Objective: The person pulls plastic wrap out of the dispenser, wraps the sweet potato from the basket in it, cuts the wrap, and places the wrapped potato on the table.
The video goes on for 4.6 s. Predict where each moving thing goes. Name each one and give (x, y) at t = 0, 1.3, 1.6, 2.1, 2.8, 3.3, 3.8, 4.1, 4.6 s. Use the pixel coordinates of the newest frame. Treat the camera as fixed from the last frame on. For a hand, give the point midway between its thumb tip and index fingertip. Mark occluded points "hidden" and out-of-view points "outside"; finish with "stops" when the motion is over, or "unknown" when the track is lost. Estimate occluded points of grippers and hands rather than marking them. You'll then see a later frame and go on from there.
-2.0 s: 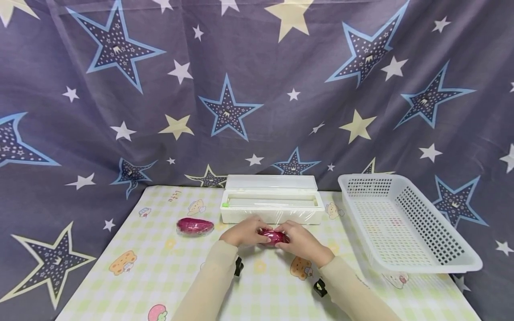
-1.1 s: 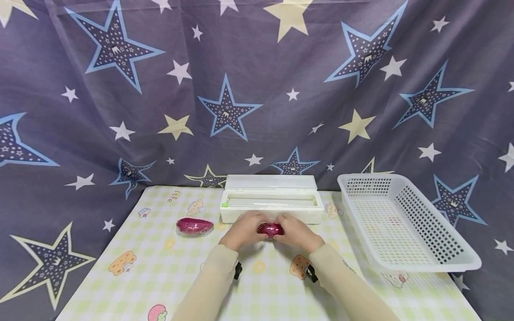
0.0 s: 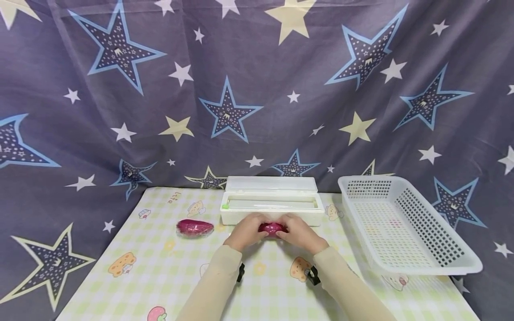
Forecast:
left hand: (264, 226) (265, 228) (265, 226) (245, 209) (225, 205) (225, 206) stops
right hand: (270, 227) (308, 208) stops

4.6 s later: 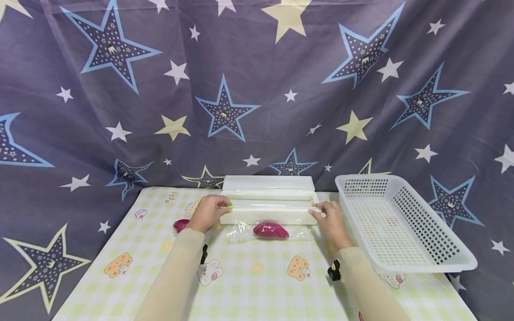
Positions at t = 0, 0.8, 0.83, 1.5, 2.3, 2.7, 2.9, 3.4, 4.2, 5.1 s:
green slide cutter: (230, 207) (235, 207) (236, 207) (241, 207) (241, 207) (245, 207) (248, 206) (250, 206) (251, 206) (258, 206)
left hand: (226, 208) (229, 207) (229, 207) (231, 206) (237, 207) (238, 207) (240, 207) (243, 205) (244, 205) (252, 205)

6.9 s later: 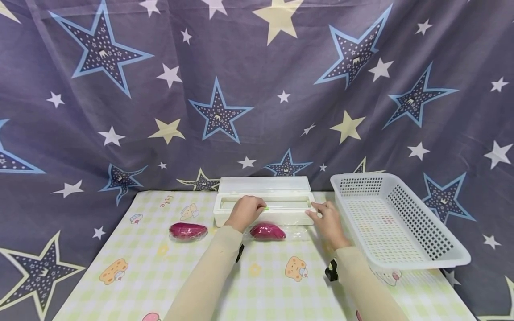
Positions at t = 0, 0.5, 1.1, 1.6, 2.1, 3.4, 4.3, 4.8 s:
green slide cutter: (267, 209) (270, 208) (277, 208) (279, 208) (284, 209) (299, 207) (308, 208) (311, 209)
left hand: (259, 207) (262, 206) (270, 206) (272, 206) (277, 206) (292, 205) (299, 207) (297, 208)

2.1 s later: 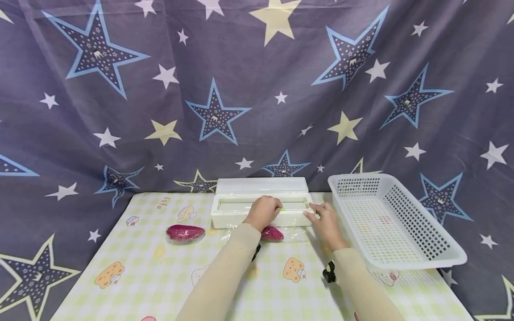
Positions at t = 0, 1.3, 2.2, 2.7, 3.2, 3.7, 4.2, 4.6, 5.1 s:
purple sweet potato in plastic wrap: (271, 235) (271, 235) (271, 235) (271, 235) (271, 235) (271, 235) (271, 235) (271, 235) (260, 236)
green slide cutter: (282, 210) (297, 208) (306, 209) (308, 210) stops
left hand: (274, 207) (289, 206) (297, 207) (295, 209) (298, 211) (294, 208) (277, 208) (264, 212) (257, 225)
right hand: (300, 207) (300, 207) (300, 207) (300, 207) (300, 207) (302, 206) (297, 209) (287, 213) (269, 226)

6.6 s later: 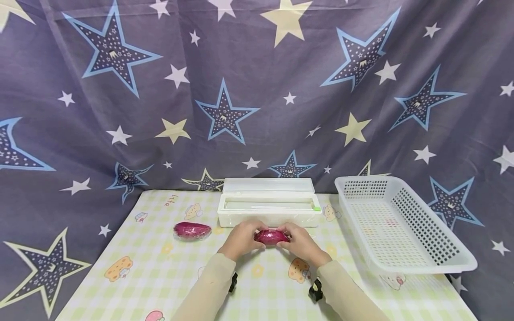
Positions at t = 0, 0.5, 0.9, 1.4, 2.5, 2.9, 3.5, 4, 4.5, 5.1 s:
purple sweet potato in plastic wrap: (271, 237) (273, 241) (273, 246) (272, 251) (268, 254) (270, 254) (270, 251) (273, 249) (269, 248) (268, 245)
left hand: (260, 238) (262, 241) (261, 245) (261, 249) (258, 252) (256, 250) (253, 244) (261, 247) (262, 247) (263, 240)
right hand: (270, 237) (272, 240) (273, 244) (272, 249) (270, 253) (267, 253) (268, 249) (269, 247) (270, 243) (275, 234)

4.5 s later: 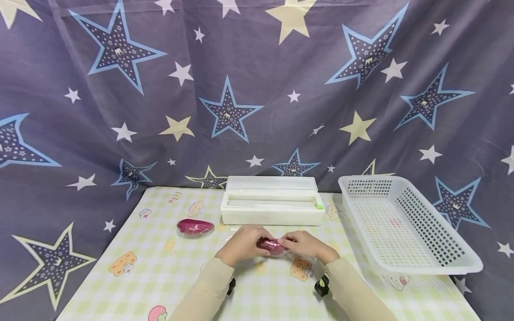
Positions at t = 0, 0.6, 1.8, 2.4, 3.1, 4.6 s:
purple sweet potato in plastic wrap: (272, 246) (273, 242) (275, 241) (276, 243) (276, 253) (272, 257)
left hand: (265, 245) (265, 238) (267, 236) (264, 241) (263, 245) (257, 260)

